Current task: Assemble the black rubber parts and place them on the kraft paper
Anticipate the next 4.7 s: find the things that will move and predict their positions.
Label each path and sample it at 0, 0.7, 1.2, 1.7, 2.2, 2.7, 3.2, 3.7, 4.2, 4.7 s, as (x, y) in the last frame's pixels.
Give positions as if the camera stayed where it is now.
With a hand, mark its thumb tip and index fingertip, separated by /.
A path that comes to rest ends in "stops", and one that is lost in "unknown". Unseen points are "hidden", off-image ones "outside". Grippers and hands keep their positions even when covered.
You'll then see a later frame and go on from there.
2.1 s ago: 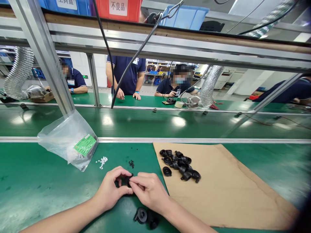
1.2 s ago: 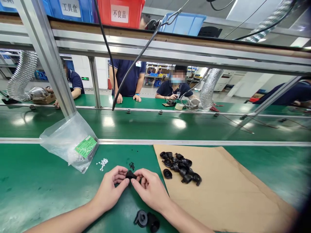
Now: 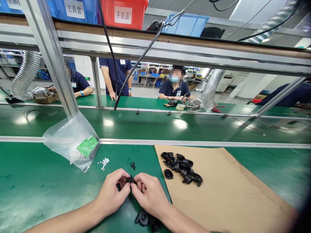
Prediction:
black rubber cup part: (130, 181) (133, 180) (162, 171) (169, 171) (175, 171) stops
tiny black rubber pin: hidden hidden hidden hidden hidden hidden hidden (141, 174) (134, 178) (132, 181)
left hand: (128, 184)/(131, 183) (130, 184)/(136, 180) (130, 186)/(134, 177) (126, 183)/(132, 182) (110, 163)/(108, 159) (106, 159)/(108, 160) (107, 159)/(108, 160) (108, 158)/(109, 160) (135, 179)/(132, 186) (133, 178)/(132, 186)
right hand: (134, 183)/(136, 188) (136, 181)/(139, 189) (165, 168)/(168, 176) (156, 170)/(150, 161) (141, 173)/(135, 164) (140, 174)/(136, 165) (141, 175)/(137, 167) (144, 175)/(143, 180) (137, 177)/(136, 181) (135, 180)/(132, 184)

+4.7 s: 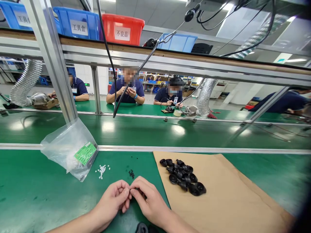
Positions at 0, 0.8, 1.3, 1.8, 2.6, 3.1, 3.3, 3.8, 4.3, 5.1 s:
left hand: (131, 187)/(130, 196) (130, 190)/(127, 198) (131, 193)/(128, 197) (131, 190)/(128, 195) stops
right hand: (133, 189)/(130, 194) (133, 196)/(126, 198) (132, 194)/(127, 197) (132, 197)/(126, 193) (131, 200)/(130, 206) (134, 196)/(127, 193) (133, 197)/(127, 196) (133, 197)/(129, 199) (132, 198)/(126, 191) (133, 197)/(129, 200)

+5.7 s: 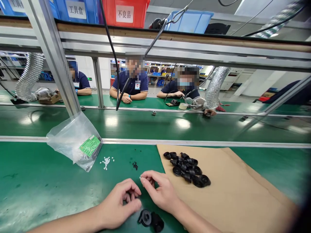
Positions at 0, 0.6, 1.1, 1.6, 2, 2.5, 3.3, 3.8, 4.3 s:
black rubber cup part: (145, 217) (145, 217) (134, 190) (134, 181) (135, 182) (134, 182) (134, 183) (133, 181) (133, 184)
tiny white plastic cap: (140, 177) (144, 173) (142, 174) (136, 182) hidden hidden hidden hidden hidden
left hand: (143, 205)/(141, 198) (136, 201)/(142, 204) (139, 195)/(140, 188) (134, 181)/(137, 175) (135, 182)/(137, 175) (136, 183)/(137, 176) (134, 177)/(137, 170) (133, 185)/(135, 182) (132, 188)/(135, 188)
right hand: (142, 179)/(141, 182) (146, 174)/(145, 177) (145, 176)/(143, 178) (139, 183)/(136, 186) (139, 183)/(137, 189) (139, 182)/(137, 190) (136, 182)/(137, 181) (136, 184)/(135, 183) (137, 187)/(136, 186)

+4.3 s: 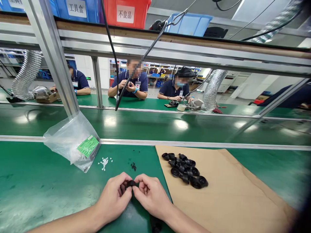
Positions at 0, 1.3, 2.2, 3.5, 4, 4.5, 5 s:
black rubber cup part: (131, 185) (133, 181) (166, 164) (150, 154) (152, 155) (159, 157) (168, 161)
left hand: (130, 189)/(134, 189) (133, 186)/(135, 179) (118, 173)/(123, 164) (111, 159)/(111, 162) (118, 170)/(118, 175) (128, 180)/(127, 186) (135, 182)/(133, 189)
right hand: (135, 188)/(135, 188) (136, 184)/(135, 184) (167, 164)/(166, 166) (150, 168)/(149, 170) (157, 158)/(154, 157) (157, 160)/(154, 155) (150, 169)/(147, 169)

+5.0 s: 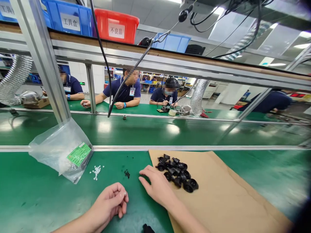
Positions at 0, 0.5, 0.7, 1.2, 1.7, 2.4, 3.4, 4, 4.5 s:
black rubber cup part: (148, 229) (148, 229) (148, 229) hidden hidden hidden (145, 228) (126, 194) (126, 195)
left hand: (127, 190)/(125, 198) (127, 189)/(124, 197) (127, 188)/(124, 196) (127, 188)/(124, 196) (127, 187)/(122, 196) (126, 189)/(123, 197) (137, 226)/(134, 209) (128, 203)/(131, 187) (128, 201)/(132, 188)
right hand: (143, 176)/(140, 175) (129, 189)/(128, 194) (127, 189)/(126, 195) (127, 189)/(124, 194) (129, 192)/(123, 193) (127, 196)/(124, 200) outside (131, 196)/(129, 199) (133, 195)/(130, 203)

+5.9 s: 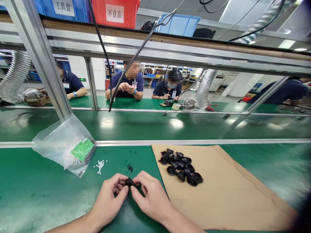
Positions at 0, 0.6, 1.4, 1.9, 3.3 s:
black rubber cup part: (129, 183) (129, 185) (164, 161) hidden hidden
left hand: (129, 186)/(131, 182) (129, 188)/(130, 191) (128, 196)/(132, 198) (104, 162)/(107, 160) (128, 182)/(127, 191)
right hand: (134, 187)/(133, 188) (133, 188)/(133, 192) (170, 170)/(164, 164) (139, 172)/(130, 163) (133, 184)/(131, 188)

